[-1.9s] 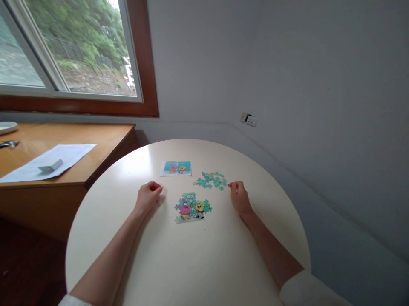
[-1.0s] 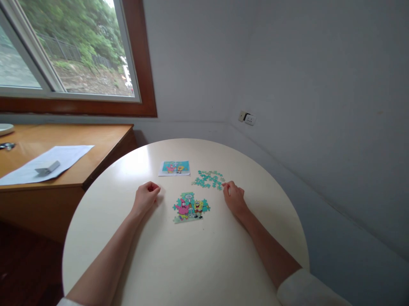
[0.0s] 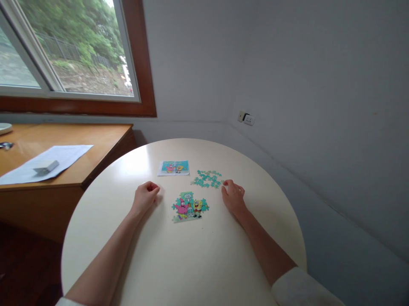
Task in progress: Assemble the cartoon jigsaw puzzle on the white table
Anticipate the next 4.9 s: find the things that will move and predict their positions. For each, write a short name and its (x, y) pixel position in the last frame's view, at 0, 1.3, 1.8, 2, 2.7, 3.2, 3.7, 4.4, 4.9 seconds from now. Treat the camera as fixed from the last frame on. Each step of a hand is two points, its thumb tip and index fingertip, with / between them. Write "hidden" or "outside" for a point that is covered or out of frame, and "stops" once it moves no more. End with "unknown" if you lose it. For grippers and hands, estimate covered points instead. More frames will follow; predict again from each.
small pale green jigsaw piece: (222, 185) (224, 188) (224, 188) (224, 187) (206, 197) (204, 200) (205, 209) (204, 214) (204, 215)
right hand: (224, 187)/(223, 185) (225, 188)/(227, 188) (226, 189)/(226, 187) (225, 189)/(225, 187) (208, 199)/(205, 199) (205, 205)/(203, 201) (205, 210)/(205, 209) (204, 211)/(205, 212) (203, 212)/(207, 211)

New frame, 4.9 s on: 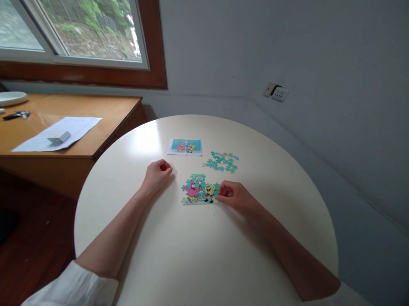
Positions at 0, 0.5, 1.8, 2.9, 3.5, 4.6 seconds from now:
left hand: (171, 169)/(170, 172) (170, 169)/(170, 172) (170, 169)/(170, 171) (171, 163)/(171, 166) (159, 150)/(157, 152) (159, 151)/(157, 152)
right hand: (216, 197)/(220, 197) (215, 197)/(220, 198) (241, 169)/(244, 172) (231, 157)/(226, 153) (221, 160)/(213, 156) (218, 161)/(213, 160)

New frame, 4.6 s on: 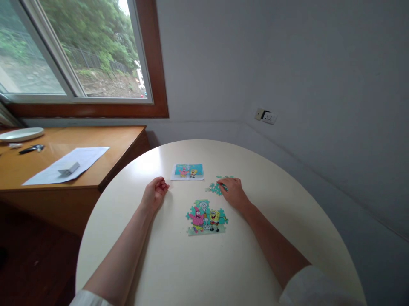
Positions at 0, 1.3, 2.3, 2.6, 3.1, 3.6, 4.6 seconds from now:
small turquoise jigsaw piece: hidden (219, 180) (234, 176) (233, 177) (207, 185) (188, 211) (190, 216)
right hand: (220, 184)/(216, 184) (221, 186)/(218, 182) (233, 174)/(233, 175) (232, 174)/(234, 176) (207, 184)/(208, 185) (189, 211)/(187, 214) (190, 218)/(190, 220)

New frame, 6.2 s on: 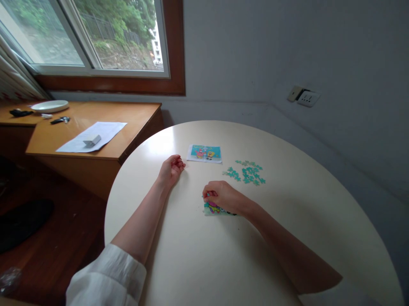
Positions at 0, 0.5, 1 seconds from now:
right hand: (207, 199)/(206, 201) (206, 199)/(210, 195) (209, 198)/(212, 196)

